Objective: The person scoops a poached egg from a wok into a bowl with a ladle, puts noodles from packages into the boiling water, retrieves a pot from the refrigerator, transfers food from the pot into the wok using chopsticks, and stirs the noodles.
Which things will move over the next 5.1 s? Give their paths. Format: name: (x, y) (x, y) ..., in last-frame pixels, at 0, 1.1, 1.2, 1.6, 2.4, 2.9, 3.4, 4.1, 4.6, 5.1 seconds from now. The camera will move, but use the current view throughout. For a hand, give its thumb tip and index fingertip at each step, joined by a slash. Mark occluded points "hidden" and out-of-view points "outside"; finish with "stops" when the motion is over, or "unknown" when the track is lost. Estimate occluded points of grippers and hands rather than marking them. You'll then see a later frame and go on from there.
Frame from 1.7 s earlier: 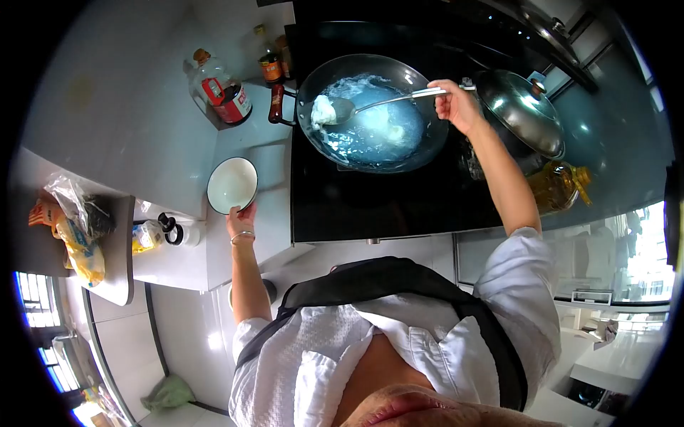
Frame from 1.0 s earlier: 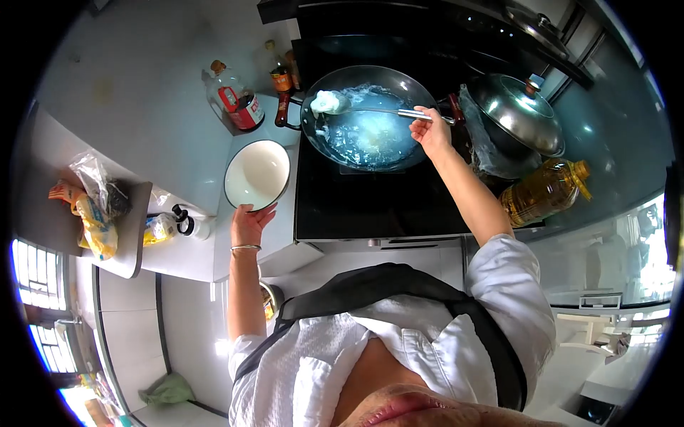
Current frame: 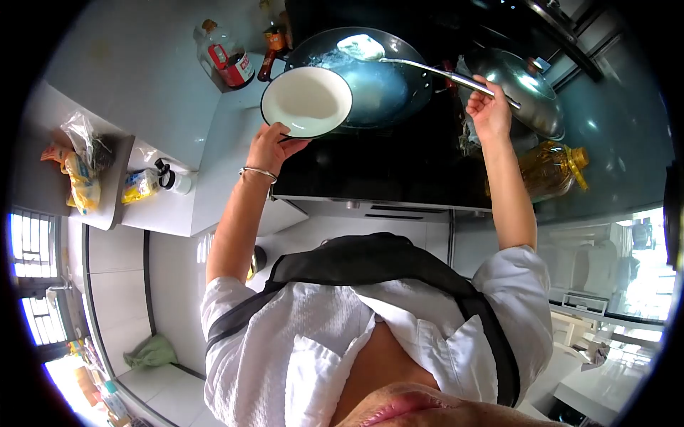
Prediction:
white bowl with dark rim: (306, 102) (300, 85) (291, 88) (252, 115) (236, 143) (231, 149) (236, 147) (239, 152) (238, 158) (248, 146)
long-handled steel ladle: (425, 67) (435, 52) (434, 51) (421, 57) (399, 46) (383, 55) (383, 48) (376, 55) (375, 50) (380, 58)
white poached egg: (360, 47) (309, 95) (299, 99) (258, 125) (244, 148) (238, 154) (245, 150) (246, 158) (247, 162) (256, 149)
left hand: (284, 126)/(292, 119) (285, 105)/(290, 105) (275, 110)/(280, 108) (241, 140)/(249, 135) (228, 169)/(237, 165) (224, 174)/(233, 169) (228, 172)/(236, 167) (231, 177)/(240, 172) (229, 183)/(238, 178) (238, 171)/(245, 165)
right hand: (488, 83)/(474, 77) (518, 89)/(501, 76) (499, 74)/(486, 66) (453, 52)/(447, 52) (424, 30)/(421, 38) (417, 37)/(411, 44) (416, 21)/(406, 28) (408, 23)/(402, 33) (416, 22)/(408, 31) (419, 62)/(412, 61)

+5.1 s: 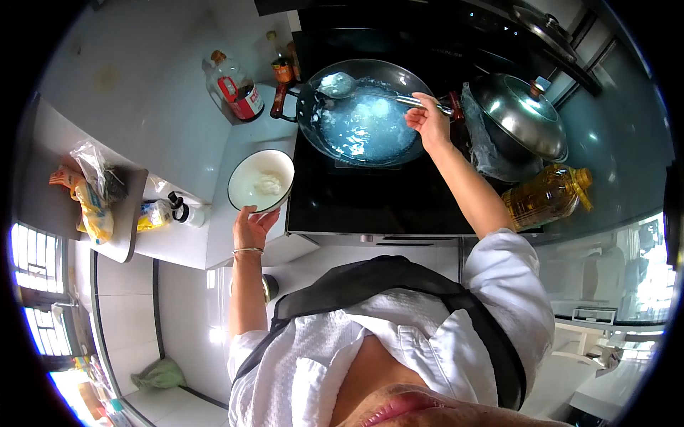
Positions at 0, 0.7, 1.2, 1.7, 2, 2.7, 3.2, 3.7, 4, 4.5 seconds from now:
white bowl with dark rim: (261, 181) (252, 183) (252, 183) (273, 179) (278, 178) (275, 174) (284, 172) (274, 173) (266, 172) (260, 176)
long-handled steel ladle: (385, 95) (388, 107) (377, 85) (379, 77) (380, 91) (319, 166) (392, 125) (372, 99) (359, 85) (355, 80)
white poached egg: (268, 185) (256, 187) (258, 187) (281, 180) (284, 182) (286, 180) (288, 179) (279, 177) (270, 175) (266, 179)
left hand: (252, 205)/(258, 199) (243, 207)/(250, 201) (241, 206)/(248, 201) (261, 202)/(266, 194) (264, 200)/(270, 192) (263, 196)/(266, 188) (270, 194)/(274, 186) (262, 196)/(265, 186) (254, 196)/(257, 186) (249, 201)/(252, 192)
right hand: (421, 98)/(415, 97) (428, 99)/(421, 101) (412, 70)/(406, 76) (418, 52)/(408, 55) (425, 61)/(415, 66) (367, 170)/(354, 164) (453, 122)/(438, 122) (410, 72)/(401, 79) (395, 50)/(388, 60) (401, 46)/(392, 56)

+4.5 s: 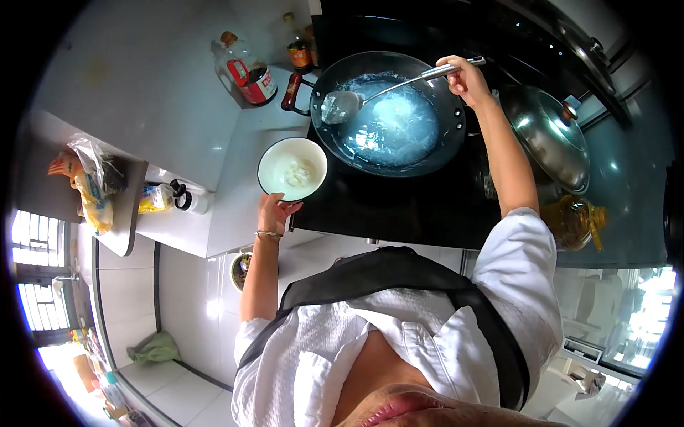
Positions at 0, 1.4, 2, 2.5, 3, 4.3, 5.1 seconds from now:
white bowl with dark rim: (292, 169) (267, 162) (262, 160) (260, 158) (261, 162) (258, 175) (258, 175)
long-handled steel ladle: (402, 84) (482, 144) (453, 139) (437, 132) (440, 122) (477, 140) (489, 148)
white poached egg: (298, 172) (270, 166) (267, 162) (265, 163) (266, 168) (265, 179) (265, 179)
left hand: (280, 194)/(282, 184) (267, 181)/(266, 176) (263, 178)/(262, 175) (260, 176)/(262, 171) (260, 180)/(265, 177) (279, 246)/(284, 240) (244, 278)/(251, 279)
right hand: (453, 59)/(441, 66) (512, 137)/(505, 138) (477, 134)/(472, 140) (457, 132)/(456, 138) (453, 121)/(448, 123) (522, 170)/(517, 163) (512, 204)/(507, 198)

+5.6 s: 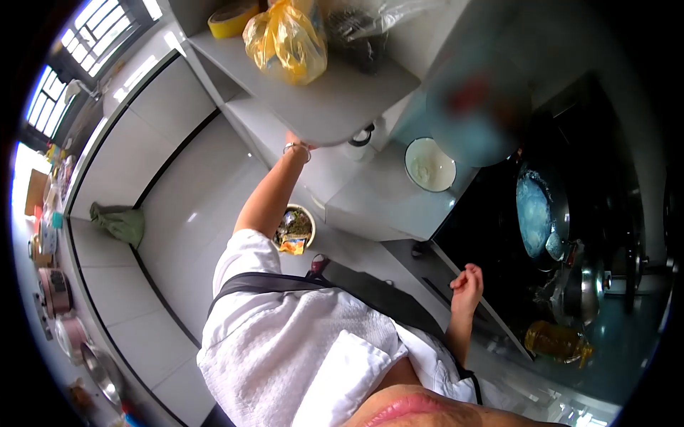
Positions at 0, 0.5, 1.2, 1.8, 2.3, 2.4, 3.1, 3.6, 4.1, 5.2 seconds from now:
yellow and blue plastic noodle package: hidden hidden (309, 161) (305, 169) (336, 179) (337, 177) (321, 193) (341, 184) (343, 196) (370, 200)
left hand: (304, 123)/(306, 122) (297, 112)/(298, 112) (317, 196)/(316, 196) (300, 171)/(311, 171) (322, 186)/(334, 180) (328, 185)/(338, 178) (335, 217)/(338, 204) (318, 191)/(317, 208) (314, 177)/(318, 174) (354, 195)/(357, 193)
right hand: (471, 269)/(468, 267) (432, 272)/(430, 270) (327, 171)/(339, 167) (321, 182)/(328, 172) (348, 178)/(354, 158) (346, 182)/(348, 164) (319, 234)/(314, 225) (356, 208)/(342, 200) (358, 219)/(347, 212) (394, 214)/(393, 208)

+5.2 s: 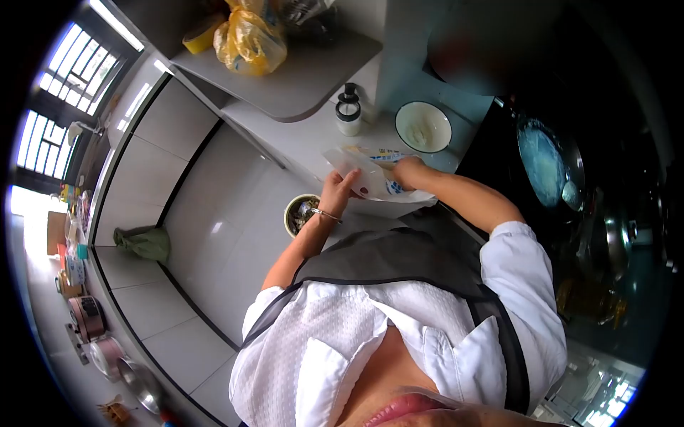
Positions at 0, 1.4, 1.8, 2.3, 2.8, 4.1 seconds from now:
yellow and blue plastic noodle package: (379, 175) (367, 181) (377, 178) (400, 169) (421, 162) (416, 164)
bunch of pale dried noodles: hidden (373, 181) (378, 166) (391, 150) (523, 125) (575, 134)
left hand: (357, 170)/(361, 169) (369, 187)/(375, 196) (372, 177)/(379, 183) unknown
right hand: (405, 185)/(404, 179) (387, 191)/(382, 180) (397, 169)/(390, 160) (421, 153)/(419, 148) (548, 158)/(544, 156) (571, 159)/(568, 157)

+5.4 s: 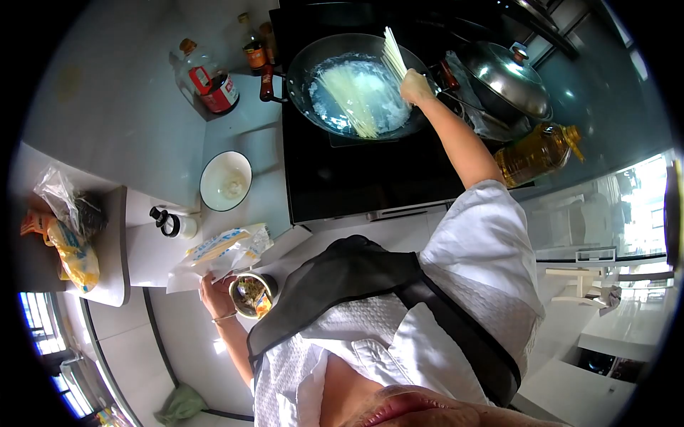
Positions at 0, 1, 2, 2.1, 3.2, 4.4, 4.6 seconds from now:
yellow and blue plastic noodle package: (221, 254) (220, 255) (209, 274) (197, 286) (100, 359) outside outside
bunch of pale dried noodles: (395, 58) (377, 51) (362, 64) (353, 111) (268, 195) hidden hidden
left hand: (207, 274)/(213, 268) (206, 276)/(212, 270) (205, 285)/(208, 280) (203, 289)/(206, 283) (124, 270)/(128, 267) (363, 425)/(362, 423) outside
right hand: (404, 85)/(409, 79) (391, 80)/(394, 75) (364, 92)/(370, 86) (361, 98)/(371, 87) (304, 269)/(302, 253) outside outside

